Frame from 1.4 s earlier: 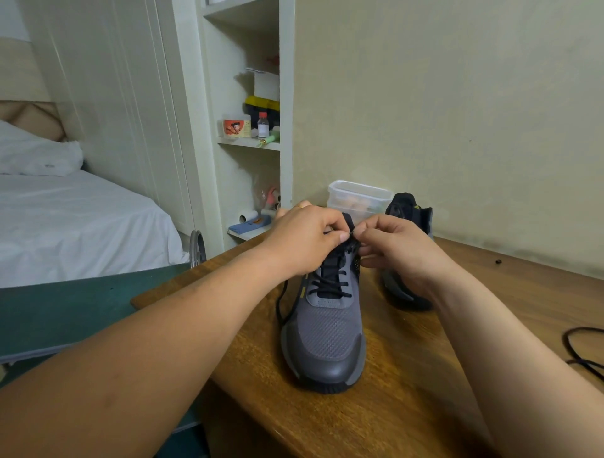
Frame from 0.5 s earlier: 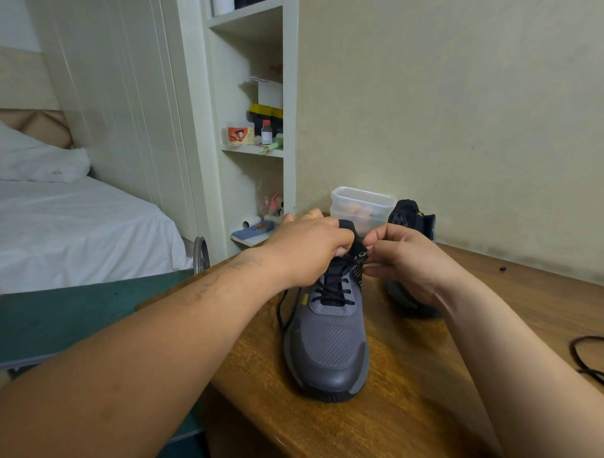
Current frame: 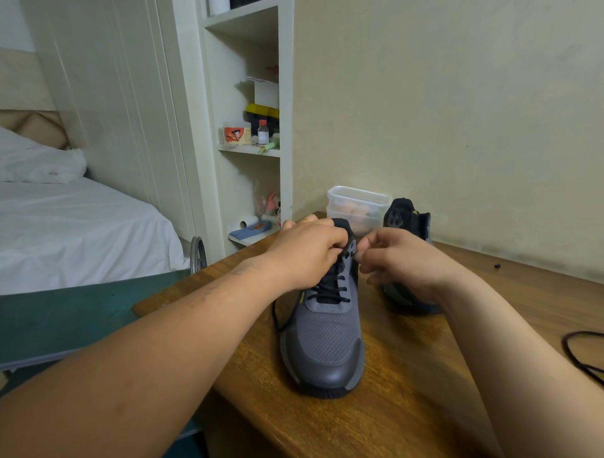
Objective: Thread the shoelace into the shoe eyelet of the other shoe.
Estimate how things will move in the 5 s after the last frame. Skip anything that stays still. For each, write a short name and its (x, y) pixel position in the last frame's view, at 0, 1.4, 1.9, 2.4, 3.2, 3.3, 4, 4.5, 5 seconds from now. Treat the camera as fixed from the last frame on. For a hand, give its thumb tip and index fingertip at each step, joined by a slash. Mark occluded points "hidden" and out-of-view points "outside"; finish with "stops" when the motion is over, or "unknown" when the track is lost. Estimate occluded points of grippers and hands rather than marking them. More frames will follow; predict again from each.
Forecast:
black shoelace: (328, 280) (367, 248) (330, 259) (328, 255) (334, 271) (333, 272) (329, 279) (327, 276) (320, 266)
left hand: (334, 247)/(335, 255) (331, 277)/(296, 237) (306, 214)/(320, 220) (321, 198)/(321, 207) (317, 229)/(306, 240) (325, 239)/(312, 249) (304, 250)/(308, 250) (305, 244)/(311, 248) (267, 233)/(277, 228)
right hand: (357, 254)/(357, 253) (425, 174)/(411, 197) (355, 225)/(346, 219) (343, 225)/(339, 233) (359, 217)/(354, 235) (355, 212)/(349, 228) (322, 237)/(322, 244) (318, 239)/(320, 244) (341, 222)/(339, 208)

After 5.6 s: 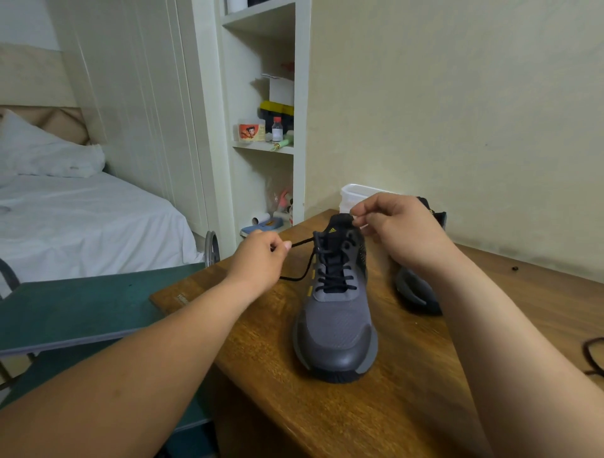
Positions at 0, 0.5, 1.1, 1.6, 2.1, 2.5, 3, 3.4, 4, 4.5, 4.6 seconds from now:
black shoelace: (328, 260) (335, 267) (329, 265) (339, 266) (340, 269) (340, 267) (338, 273) stops
left hand: (289, 240)/(285, 255) (314, 259)/(315, 262) (328, 203)/(342, 189) (331, 213)/(332, 217) (348, 211)/(354, 205) (352, 214)/(353, 223) (347, 233)/(355, 235) (344, 232)/(349, 239) (347, 235)/(351, 242) stops
right hand: (375, 215)/(356, 212) (377, 226)/(360, 227) (330, 248)/(317, 256) (355, 222)/(356, 241) (367, 219)/(364, 225) (378, 211)/(366, 208) (376, 230)/(360, 230) (379, 237)/(363, 238) (378, 238)/(363, 238) (359, 235)/(362, 245) (361, 236)/(364, 247)

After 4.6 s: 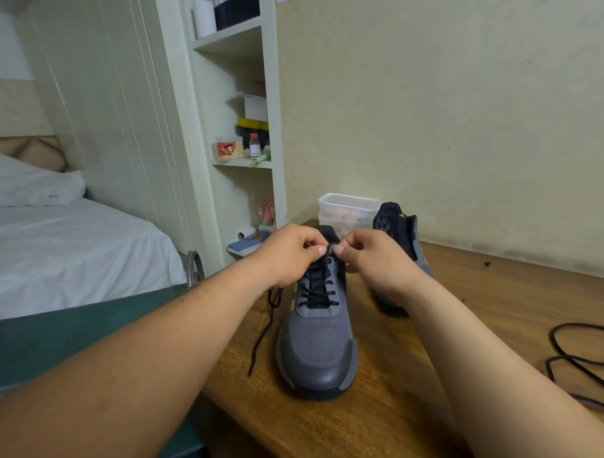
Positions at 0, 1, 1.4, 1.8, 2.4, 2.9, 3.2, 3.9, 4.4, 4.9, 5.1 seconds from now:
gray sneaker: (318, 316) (321, 316) (321, 316) (321, 316) (321, 316) (321, 316) (321, 316) (310, 272) (307, 257) stops
gray sneaker: (401, 254) (401, 254) (401, 254) (401, 254) (401, 254) (401, 254) (401, 254) (401, 254) (350, 250) (401, 285) (421, 346)
black shoelace: (317, 282) (320, 274) (320, 272) (319, 270) (321, 275) (316, 270) (318, 274) (307, 238) stops
left hand: (323, 246)/(329, 251) (289, 246)/(291, 240) (277, 253)/(277, 271) (275, 241)/(275, 260) (304, 260)/(303, 261) (287, 242)/(282, 260) (291, 246)/(288, 261) (315, 261)/(308, 254) (315, 237)/(300, 215) (420, 301)/(389, 267) (441, 353)/(373, 286)
right hand: (334, 245)/(337, 255) (369, 227)/(363, 237) (374, 235)/(372, 249) (376, 242)/(378, 264) (351, 256)/(355, 272) (375, 235)/(375, 254) (372, 248)/(375, 268) (322, 259)/(325, 274) (364, 228)/(363, 231) (418, 278)/(410, 271) (419, 311)/(410, 297)

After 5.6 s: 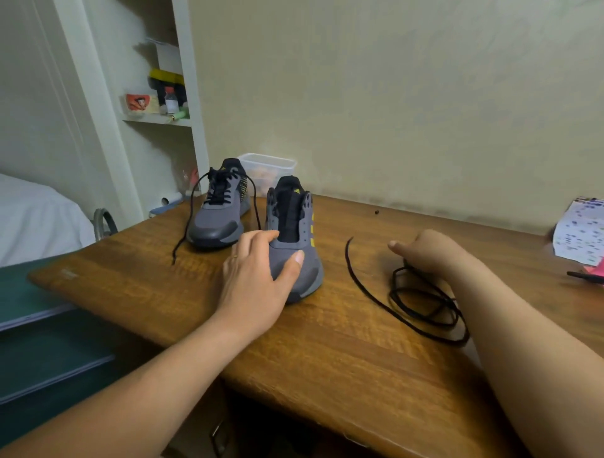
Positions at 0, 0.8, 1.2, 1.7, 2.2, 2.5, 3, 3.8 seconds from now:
black shoelace: (420, 297) (392, 284) (385, 259) (397, 263) (384, 261) (359, 290) (356, 292) (349, 299)
left hand: (297, 252)/(278, 232) (262, 226)/(264, 211) (264, 230)/(267, 210) (267, 223)/(273, 225) (240, 214)/(253, 214) (255, 234)/(264, 234) (256, 235)/(261, 240) (268, 237)/(262, 247)
right hand: (393, 242)/(417, 261) (321, 216)/(316, 220) (286, 227)/(287, 231) (273, 219)/(275, 225) (279, 204)/(279, 218) (286, 237)/(281, 228) (286, 237)/(279, 227) (274, 235)/(269, 240)

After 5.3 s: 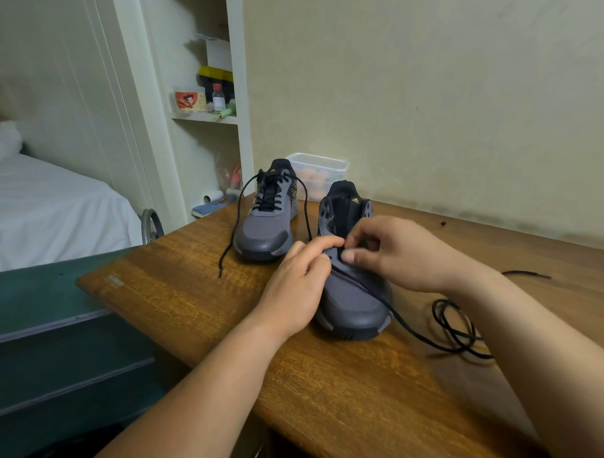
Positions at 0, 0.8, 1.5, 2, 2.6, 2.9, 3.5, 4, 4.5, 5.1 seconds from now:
gray sneaker: (350, 265) (359, 268) stops
black shoelace: (448, 326) (441, 312) (453, 299) (446, 300) (449, 305) (446, 301) (436, 303) (421, 300) (433, 282) (327, 253)
left hand: (325, 253)/(346, 239) (370, 289)/(356, 244) (383, 223)/(373, 232) (315, 210)/(309, 200) (384, 221)/(370, 206) (327, 226)/(327, 231) (311, 236)/(307, 238) (331, 233)/(326, 231) (340, 240)/(336, 239) (264, 250)/(256, 275)
right hand: (348, 251)/(353, 253) (395, 202)/(398, 210) (374, 199)/(374, 205) (367, 246)/(376, 248) (371, 242)/(371, 243) (374, 236)/(372, 234) (381, 229)/(382, 234) (378, 228)/(379, 233) (375, 228)/(376, 232) (447, 247)/(450, 249)

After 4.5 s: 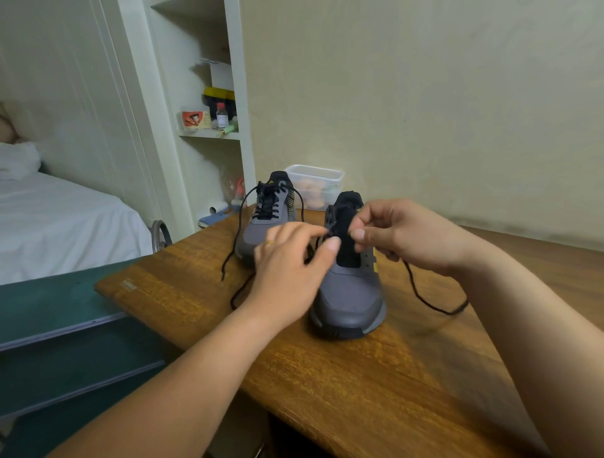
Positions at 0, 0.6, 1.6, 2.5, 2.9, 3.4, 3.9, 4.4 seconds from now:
black shoelace: (411, 279) (318, 256) (387, 296) (396, 341) (384, 342) (384, 343) (378, 332) (377, 336)
left hand: (326, 242)/(324, 243) (261, 254)/(253, 276) (350, 223)/(341, 247) (354, 254)/(348, 261) (351, 258)/(355, 264) (354, 257)/(368, 258) (361, 261)/(359, 269) (357, 242)/(354, 258)
right hand: (358, 231)/(359, 235) (430, 248)/(433, 250) (404, 225)/(406, 237) (383, 268)/(383, 267) (381, 262)/(378, 266) (377, 261)/(381, 268) (374, 263)/(376, 270) (376, 267)/(374, 272)

